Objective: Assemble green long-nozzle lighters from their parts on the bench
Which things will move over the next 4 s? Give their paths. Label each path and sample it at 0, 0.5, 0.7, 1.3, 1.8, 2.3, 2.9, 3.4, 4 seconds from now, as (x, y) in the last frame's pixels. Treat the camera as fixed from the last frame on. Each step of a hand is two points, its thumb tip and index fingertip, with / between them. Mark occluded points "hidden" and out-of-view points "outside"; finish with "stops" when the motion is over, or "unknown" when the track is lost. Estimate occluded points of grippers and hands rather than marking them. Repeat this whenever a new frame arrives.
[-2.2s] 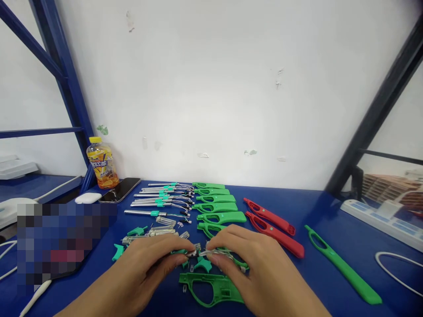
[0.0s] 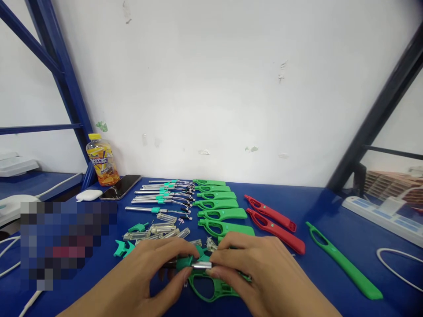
metal nozzle tube with teal collar and wires: (185, 262) (184, 262) (184, 261) (175, 260) (172, 265) (172, 268) (170, 272) (169, 274) (172, 288)
left hand: (186, 270)/(195, 255) (187, 267)/(195, 269) (187, 266)/(200, 259) (182, 267)/(189, 265) (181, 266)/(186, 275) (179, 271)/(185, 280) (178, 274)/(184, 282) (177, 276)/(179, 291) (177, 289)/(184, 305)
right hand: (211, 268)/(212, 279) (211, 266)/(210, 279) (209, 264)/(212, 280) (218, 255)/(214, 247) (237, 296)/(228, 282) (240, 296)/(229, 284) (234, 290)/(228, 285) (238, 292)/(231, 287) (241, 302)/(235, 293)

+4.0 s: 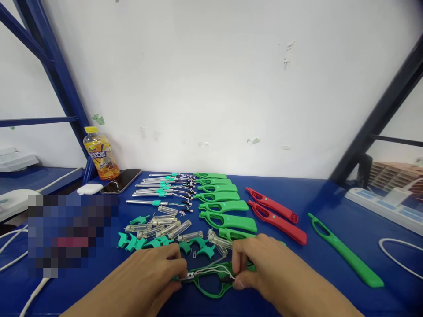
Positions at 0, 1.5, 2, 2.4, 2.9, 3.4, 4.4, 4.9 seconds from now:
metal nozzle tube with teal collar and wires: (173, 277) (183, 292) (172, 270) (171, 275) stops
open green lighter half-shell: (225, 280) (234, 292) (223, 281) (224, 283) (224, 284) (224, 280) stops
teal plastic trigger: (184, 247) (184, 247) (184, 247) (184, 247) (183, 247) (195, 260) (215, 274) (215, 275)
left hand: (178, 278)/(186, 293) (180, 295)/(189, 304) (175, 267)/(181, 283) (177, 271)/(184, 290) (170, 241)/(181, 246) (181, 252)/(194, 260) (198, 265)/(209, 279) (197, 272)/(210, 281)
right hand: (241, 290)/(236, 282) (255, 303)/(242, 289) (233, 300)/(226, 286) (238, 300)/(230, 283) (237, 300)/(227, 284) (232, 284)/(228, 282) (233, 281)/(232, 284) (235, 276)/(234, 284)

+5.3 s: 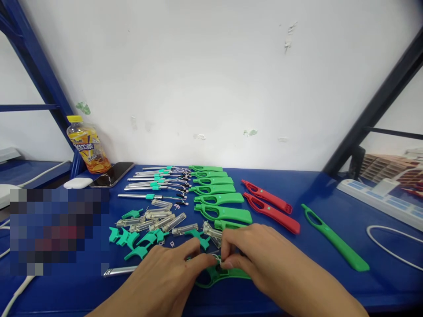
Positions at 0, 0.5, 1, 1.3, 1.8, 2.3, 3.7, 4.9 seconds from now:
left hand: (186, 279)/(215, 265) (192, 258)/(210, 264) (194, 257)/(214, 264) (194, 258)/(213, 265) (195, 252)/(206, 261) (184, 255)/(205, 264) (193, 274)/(203, 272) (195, 275)/(205, 270)
right hand: (232, 261)/(225, 268) (234, 256)/(228, 264) (234, 255)/(228, 266) (231, 261)/(226, 267) (229, 267)/(220, 260) (231, 274)/(218, 266) (224, 274)/(230, 274) (223, 273)/(224, 270)

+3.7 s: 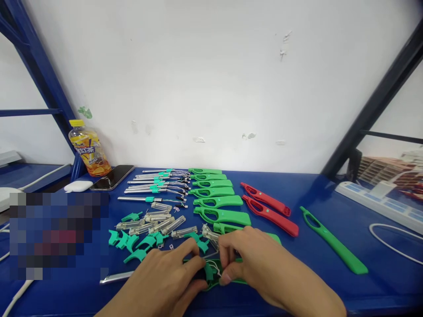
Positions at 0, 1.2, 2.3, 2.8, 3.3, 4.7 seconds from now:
left hand: (192, 277)/(202, 275) (194, 278)/(204, 273) (167, 266)/(179, 273) (170, 269)/(174, 295) (173, 275)/(171, 297) (173, 252)/(176, 265)
right hand: (223, 277)/(229, 277) (222, 276)/(223, 273) (226, 286)/(225, 274) (228, 303)/(226, 277) (229, 296)/(227, 277) (202, 250)/(196, 247)

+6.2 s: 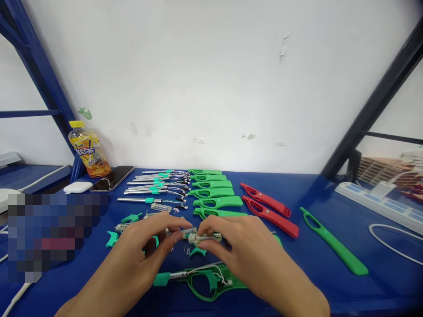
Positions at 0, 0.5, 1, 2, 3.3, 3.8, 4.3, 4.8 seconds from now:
clear gas tank with valve: (206, 238) (200, 240) (197, 238) hidden (238, 253) (231, 254) (246, 252) (240, 253)
left hand: (179, 230)/(189, 229) (179, 231)/(190, 237) (175, 227)/(184, 246) (161, 247)/(167, 279) (205, 261)/(216, 265) (208, 258)/(217, 269) (206, 254)/(220, 256) (209, 256)/(221, 261)
right hand: (198, 243)/(199, 241) (195, 243)/(196, 245) (195, 241)/(194, 251) (198, 247)/(189, 251) (234, 250)/(237, 266) (227, 255)/(233, 270) (241, 257)/(237, 261) (228, 260)/(226, 261)

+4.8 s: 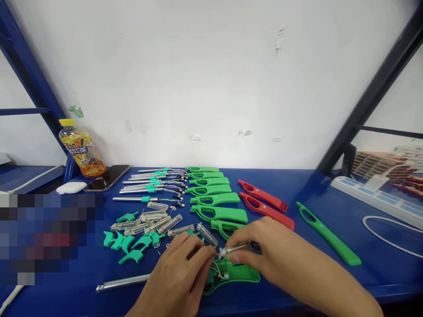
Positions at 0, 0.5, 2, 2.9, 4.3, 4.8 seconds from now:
left hand: (206, 254)/(218, 258) (207, 253)/(218, 257) (203, 256)/(214, 267) (207, 252)/(215, 262) stops
right hand: (225, 257)/(223, 258) (226, 257)/(226, 259) (224, 260)/(230, 269) (226, 258)/(230, 267) (223, 258)/(228, 267) (221, 259)/(225, 266)

